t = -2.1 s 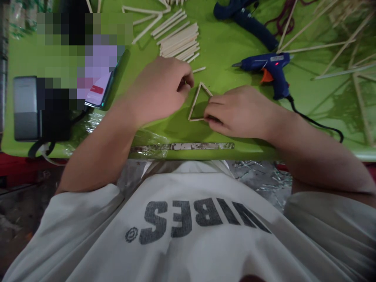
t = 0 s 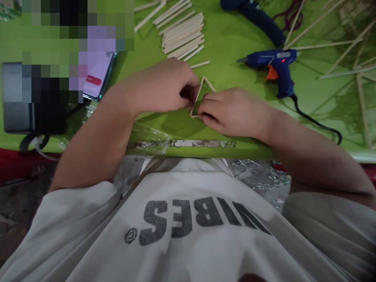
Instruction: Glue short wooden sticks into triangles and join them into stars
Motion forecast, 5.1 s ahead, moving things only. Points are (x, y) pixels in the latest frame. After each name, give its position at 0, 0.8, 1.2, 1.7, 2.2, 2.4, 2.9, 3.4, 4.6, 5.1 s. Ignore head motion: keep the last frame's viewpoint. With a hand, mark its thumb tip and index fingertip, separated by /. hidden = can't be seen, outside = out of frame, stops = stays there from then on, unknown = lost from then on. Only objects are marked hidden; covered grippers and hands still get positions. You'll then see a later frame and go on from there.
small wooden stick triangle: (204, 101) (203, 100) (203, 99) (205, 95) (206, 93) (207, 91) (207, 87) (204, 91) (207, 86) (205, 85)
left hand: (185, 103)/(192, 108) (184, 101)/(191, 107) (184, 100)/(190, 107) (183, 98)/(190, 104) (185, 96)/(192, 100) (186, 92)/(188, 96) (179, 89)/(184, 96) stops
right hand: (201, 116)/(200, 117) (201, 115)/(199, 116) (200, 114)/(200, 115) (202, 111)/(201, 111) (204, 107)/(202, 108) (195, 113)/(194, 112) (192, 107)/(187, 111) (195, 101)/(189, 107) (196, 109)/(191, 113) (197, 111)/(189, 114)

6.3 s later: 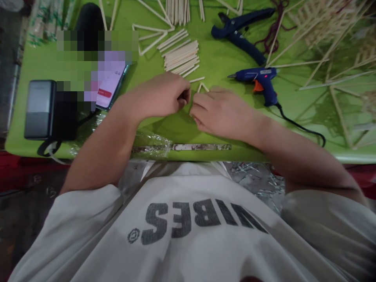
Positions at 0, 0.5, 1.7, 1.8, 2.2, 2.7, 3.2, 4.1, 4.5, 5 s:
small wooden stick triangle: (202, 96) (203, 97) (204, 96) (205, 96) (204, 94) (204, 95) (206, 102) stops
left hand: (180, 102)/(184, 107) (179, 102)/(185, 107) (187, 103)/(186, 106) (184, 103)/(187, 106) (184, 103)/(185, 107) (182, 103)/(186, 106) (184, 101)/(187, 108) (179, 101)/(185, 106) (183, 97)/(186, 102) (185, 88)/(188, 91)
right hand: (193, 113)/(193, 113) (193, 116)/(194, 122) (194, 114)/(196, 122) (193, 115)/(195, 122) (190, 116)/(187, 120) (192, 111)/(193, 118) (188, 123)/(190, 131) (206, 116)/(205, 120) (220, 80)/(246, 69) (212, 78)/(212, 78)

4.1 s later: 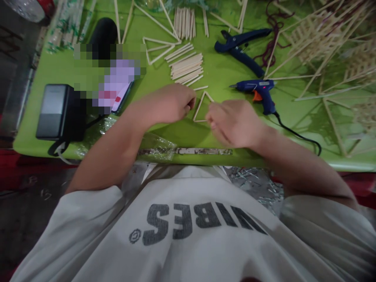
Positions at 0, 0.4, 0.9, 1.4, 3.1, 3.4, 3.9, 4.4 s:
left hand: (183, 107)/(188, 111) (187, 103)/(189, 108) (189, 95)/(191, 98) (188, 93)/(191, 95) (241, 173)/(207, 143) (244, 155)/(203, 149) (251, 113)/(208, 129) (216, 154)/(218, 154)
right hand: (209, 122)/(208, 126) (223, 90)/(247, 81) (215, 87)/(215, 87) (211, 97)/(210, 99) unknown

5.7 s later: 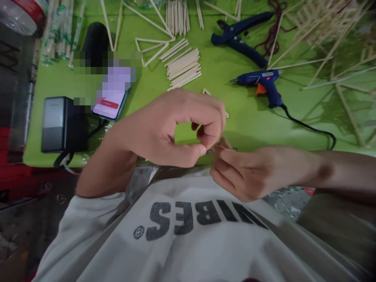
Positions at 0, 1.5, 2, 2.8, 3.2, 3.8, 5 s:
left hand: (210, 152)/(199, 152) (205, 143)/(207, 151) (204, 135)/(203, 142) (222, 128)/(205, 141) (216, 154)/(216, 162) (206, 156)/(202, 165) (199, 156)/(196, 162)
right hand: (215, 166)/(221, 160) (203, 159)/(212, 159) (203, 156)/(211, 156) (204, 164)/(210, 161) (204, 166)/(209, 164) (205, 174)/(206, 171) (204, 176)/(205, 173)

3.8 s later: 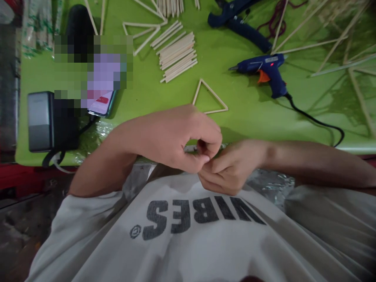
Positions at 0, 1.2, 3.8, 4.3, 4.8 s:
left hand: (200, 153)/(196, 163) (193, 153)/(190, 160) (227, 168)/(217, 167) (229, 169)/(214, 156) (231, 179)/(212, 161)

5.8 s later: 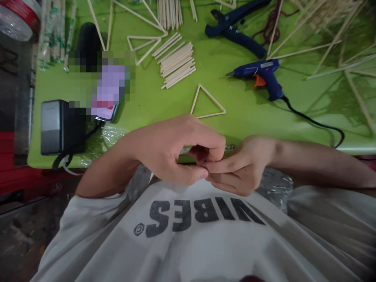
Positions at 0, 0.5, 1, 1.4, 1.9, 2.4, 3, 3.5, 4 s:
small wooden stick triangle: (205, 105) (205, 105) (205, 105) (204, 105) (205, 105) (202, 105) (200, 97) (205, 86) (226, 33)
left hand: (200, 165)/(198, 168) (205, 170)/(194, 168) (201, 97)/(195, 112) (183, 100)/(186, 105) (192, 116)/(186, 116) (191, 127)/(185, 117) (193, 109)/(188, 112) (195, 111)/(191, 110) (213, 97)/(194, 98)
right hand: (202, 175)/(208, 169) (200, 171)/(211, 170) (213, 146)/(224, 140) (213, 102)/(219, 103) (213, 105)/(226, 104) (201, 106)/(216, 103) (207, 108)/(217, 93) (215, 93)/(229, 76) (247, 52)/(266, 39)

